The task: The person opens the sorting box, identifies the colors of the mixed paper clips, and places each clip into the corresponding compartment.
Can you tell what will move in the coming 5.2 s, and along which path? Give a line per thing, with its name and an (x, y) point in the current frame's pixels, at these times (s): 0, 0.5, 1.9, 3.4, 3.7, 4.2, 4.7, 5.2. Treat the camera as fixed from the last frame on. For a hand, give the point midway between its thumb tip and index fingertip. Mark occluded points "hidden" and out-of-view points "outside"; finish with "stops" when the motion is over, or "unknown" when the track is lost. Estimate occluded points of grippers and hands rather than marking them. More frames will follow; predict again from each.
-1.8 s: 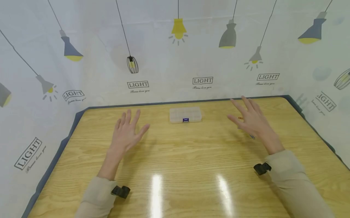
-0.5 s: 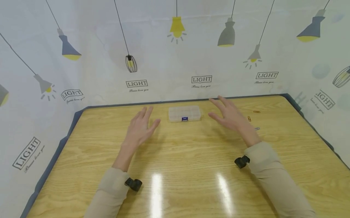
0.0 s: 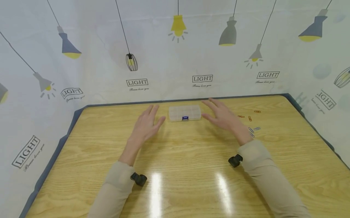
left hand: (163, 111) (168, 112) (177, 116) stops
right hand: (202, 108) (195, 111) (188, 117) (188, 119) (188, 120) (188, 118) (187, 115) (190, 114)

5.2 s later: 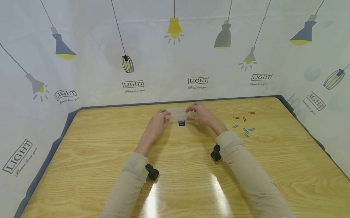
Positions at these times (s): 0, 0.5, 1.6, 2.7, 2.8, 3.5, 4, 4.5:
right hand: (186, 115) (188, 114) (189, 112) (191, 103) (191, 103) (194, 103) (196, 106) (196, 109)

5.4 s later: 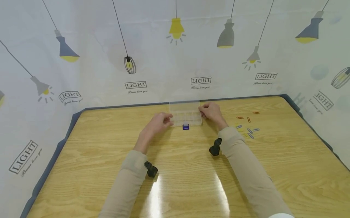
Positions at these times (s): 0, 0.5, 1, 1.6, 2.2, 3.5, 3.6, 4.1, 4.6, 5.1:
blue paper clip: (239, 127) (239, 127) (239, 127) (239, 127) (239, 127) (239, 127) (239, 127) (239, 126) (236, 122) (229, 117)
right hand: (199, 110) (200, 109) (205, 108) (211, 106) (219, 111) (237, 124) (237, 124) (238, 126) (236, 123) (228, 118)

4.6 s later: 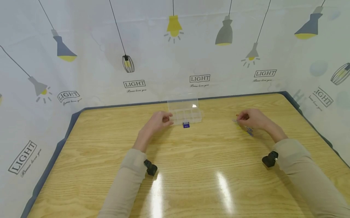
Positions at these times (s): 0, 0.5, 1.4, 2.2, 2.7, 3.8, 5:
blue paper clip: (235, 121) (228, 115) (209, 111) (198, 115) (197, 120) stops
right hand: (235, 121) (228, 116) (211, 113) (200, 116) (200, 117) (209, 115) (238, 118)

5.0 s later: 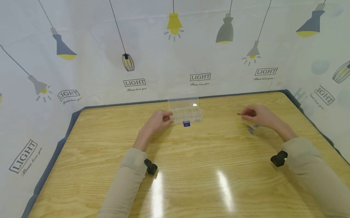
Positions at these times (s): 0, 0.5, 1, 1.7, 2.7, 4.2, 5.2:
blue paper clip: (255, 126) (255, 126) (255, 126) (254, 127) (239, 118) (200, 112) (197, 116)
right hand: (238, 117) (248, 121) (254, 125) (253, 126) (236, 119) (202, 113) (200, 112)

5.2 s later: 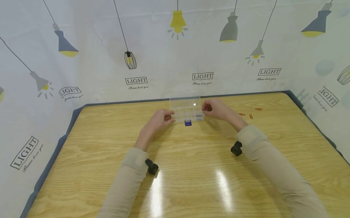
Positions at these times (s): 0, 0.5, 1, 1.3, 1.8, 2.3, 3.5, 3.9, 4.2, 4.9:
blue paper clip: (251, 128) (251, 128) (251, 128) (251, 128) (251, 128) (251, 128) (245, 123) (234, 119) (224, 116) (205, 111)
right hand: (202, 111) (210, 111) (219, 113) (225, 114) (236, 119) (246, 124) (244, 124) (234, 120) (225, 117) (207, 112)

